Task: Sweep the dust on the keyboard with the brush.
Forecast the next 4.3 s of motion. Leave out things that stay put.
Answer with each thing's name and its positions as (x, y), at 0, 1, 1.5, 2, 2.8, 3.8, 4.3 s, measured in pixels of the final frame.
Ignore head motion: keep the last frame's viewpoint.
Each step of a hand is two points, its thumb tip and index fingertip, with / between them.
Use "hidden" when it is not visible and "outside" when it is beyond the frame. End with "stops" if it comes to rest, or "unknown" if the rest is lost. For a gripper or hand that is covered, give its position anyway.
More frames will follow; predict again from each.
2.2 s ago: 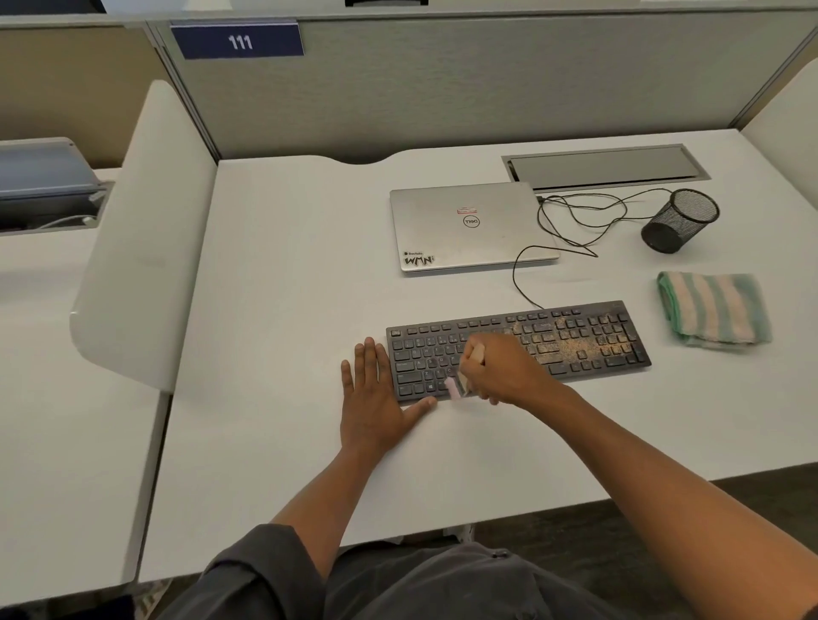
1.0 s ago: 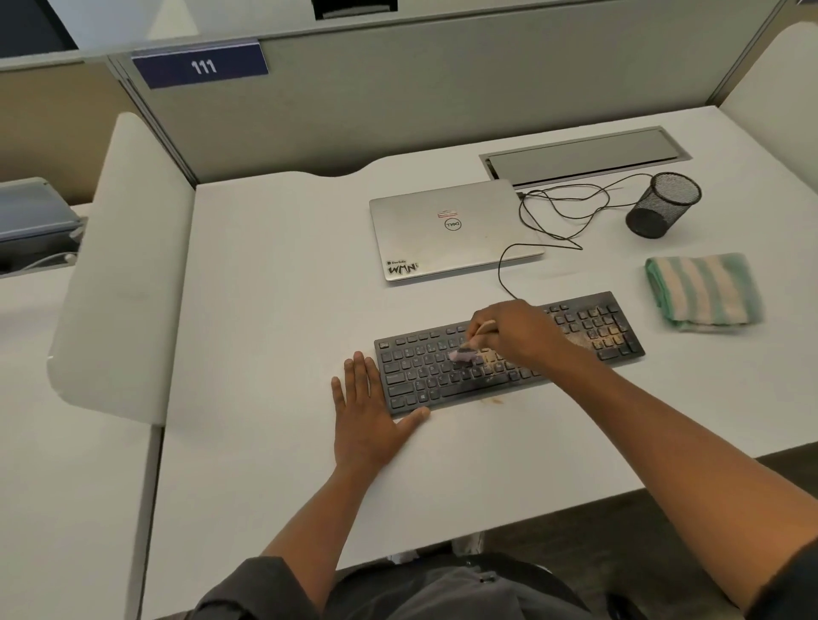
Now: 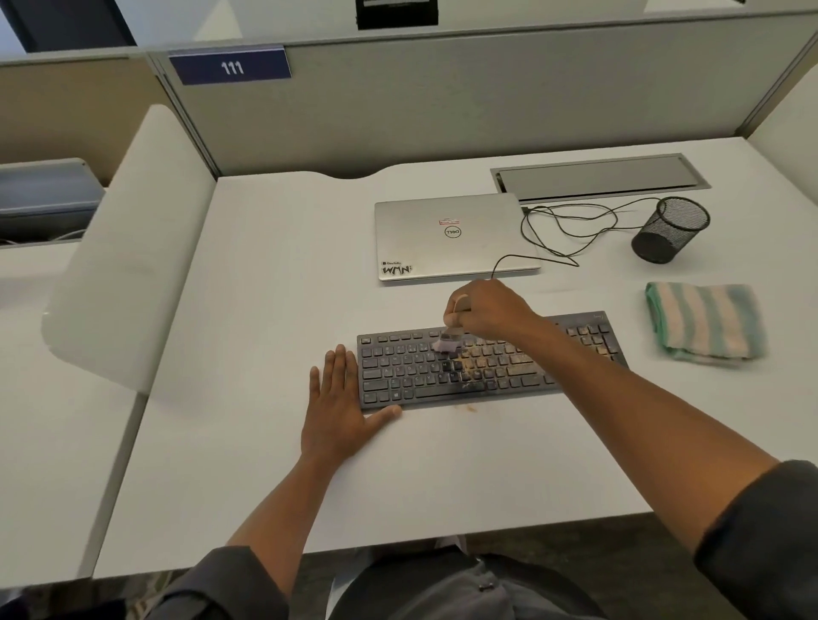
small cleaning brush with pale handle: (450, 337) (469, 348) (458, 333) (448, 344) (459, 338) (453, 351) (449, 352)
right hand: (452, 321)/(451, 326) (475, 315)/(471, 320) (467, 311)/(463, 314) (452, 317)/(450, 322) (463, 322)/(459, 327) (465, 333)/(464, 342) (466, 333)/(460, 344)

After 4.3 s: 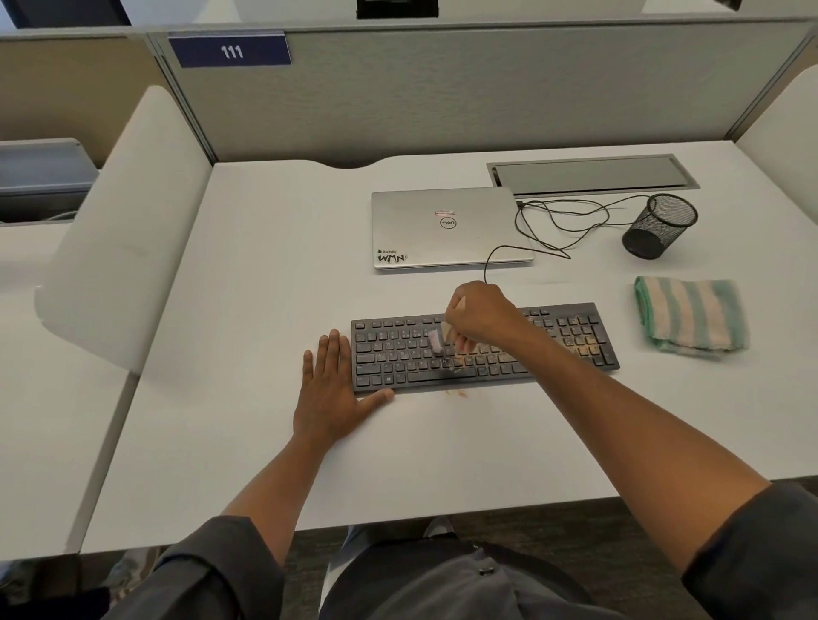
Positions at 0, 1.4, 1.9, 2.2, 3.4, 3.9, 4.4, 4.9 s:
small cleaning brush with pale handle: (442, 336) (448, 347) (463, 356) (459, 356) (457, 359) (456, 363) (443, 346) (459, 370)
right hand: (459, 318)/(453, 328) (468, 326)/(460, 334) (478, 332)/(473, 342) (476, 339)/(472, 345) (467, 326)/(470, 340) (457, 323)/(459, 335) (453, 315)/(452, 325) (476, 348)/(473, 354)

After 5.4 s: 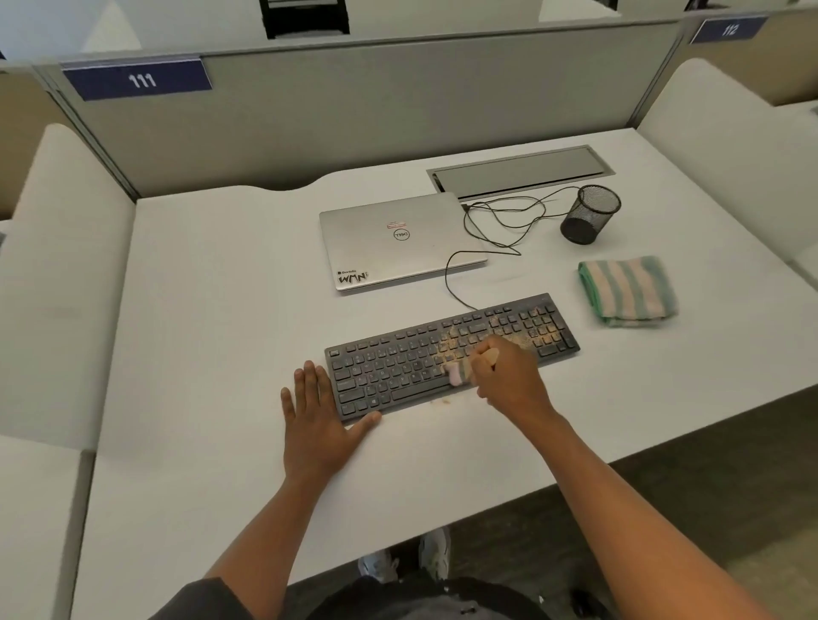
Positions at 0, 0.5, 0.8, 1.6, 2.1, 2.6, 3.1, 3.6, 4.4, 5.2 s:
small cleaning brush with pale handle: (463, 369) (434, 352) (436, 343) (436, 331) (442, 331) (448, 345) (446, 353) (452, 357) (441, 347) (431, 336)
right hand: (477, 355)/(475, 361) (451, 345)/(445, 344) (452, 326)/(446, 331) (445, 314)/(440, 321) (450, 308)/(445, 316) (453, 310)/(454, 319) (453, 320)/(451, 329) (457, 318)/(459, 333) (455, 307)/(453, 319) (438, 306)/(436, 315)

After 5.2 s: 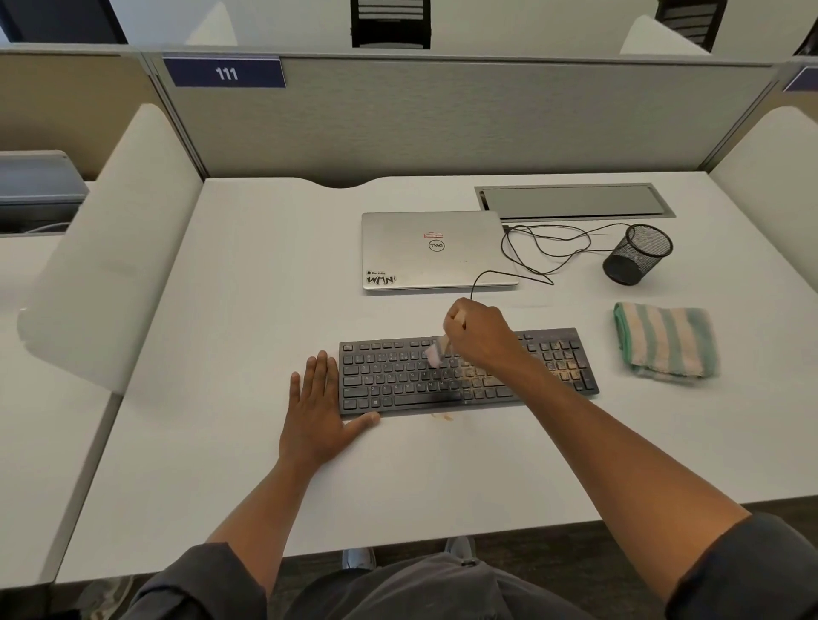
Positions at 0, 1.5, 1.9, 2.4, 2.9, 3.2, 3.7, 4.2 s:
small cleaning brush with pale handle: (440, 349) (455, 367) (448, 370) (450, 374) (448, 367) (471, 370) (462, 379) (454, 359)
right hand: (452, 321)/(449, 329) (463, 353)/(454, 358) (472, 358)/(460, 363) (459, 353)/(458, 368) (464, 344)/(459, 360) (468, 351)/(467, 360) (476, 362)/(472, 370) (470, 337)/(463, 348)

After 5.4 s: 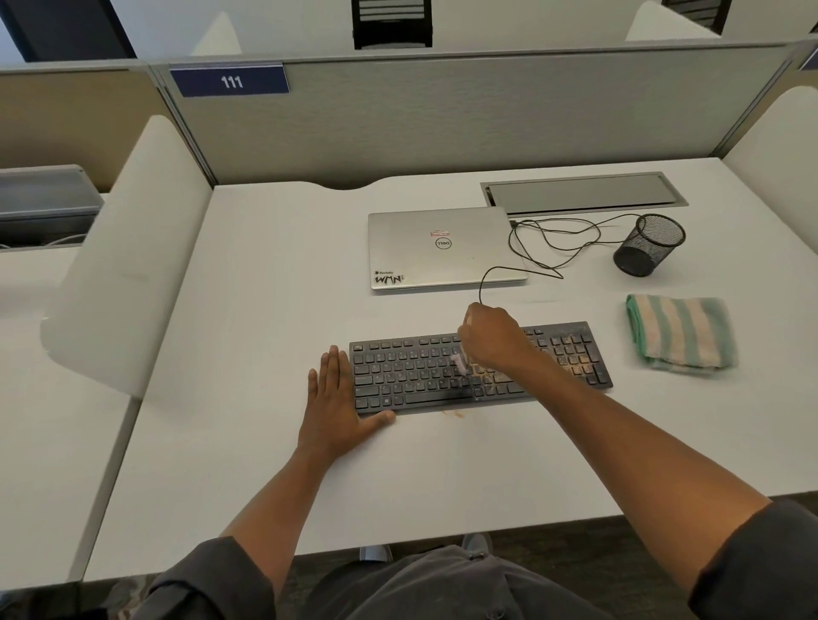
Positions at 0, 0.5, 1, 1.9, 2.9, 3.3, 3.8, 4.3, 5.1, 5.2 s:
small cleaning brush with pale handle: (463, 359) (462, 353) (456, 364) (448, 361) (445, 353) (459, 365) (468, 361) (467, 361) (463, 363) (467, 378)
left hand: (394, 413)/(340, 352) (420, 376)/(390, 334) (414, 360)/(398, 329) stops
right hand: (468, 326)/(469, 329) (470, 321)/(470, 326) (462, 328)/(462, 339) (458, 331)/(457, 343) (458, 326)/(457, 338) (467, 331)/(466, 340) (471, 346)/(461, 351) (478, 345)/(469, 350) (474, 335)/(474, 346) (476, 344)/(479, 357)

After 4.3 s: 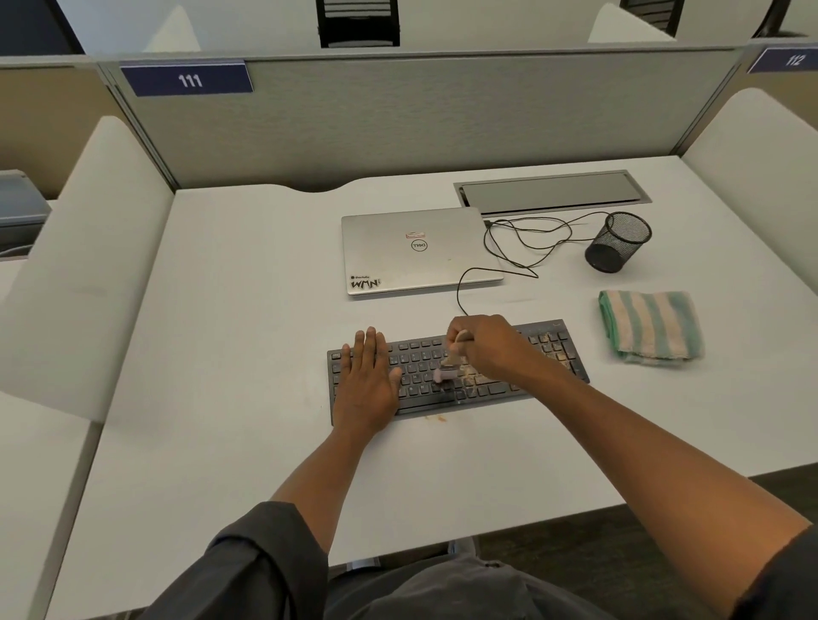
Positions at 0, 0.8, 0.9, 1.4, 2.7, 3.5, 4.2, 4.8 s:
small cleaning brush with pale handle: (449, 366) (444, 367) (449, 382) (462, 372) (455, 379) (459, 327) (460, 334) (484, 329)
right hand: (459, 349)/(450, 355) (454, 339)/(455, 350) (457, 348)/(460, 361) (468, 351)/(455, 358) (459, 358)/(461, 371) (465, 307)/(464, 315) (470, 309)/(469, 313) (490, 314)/(483, 325)

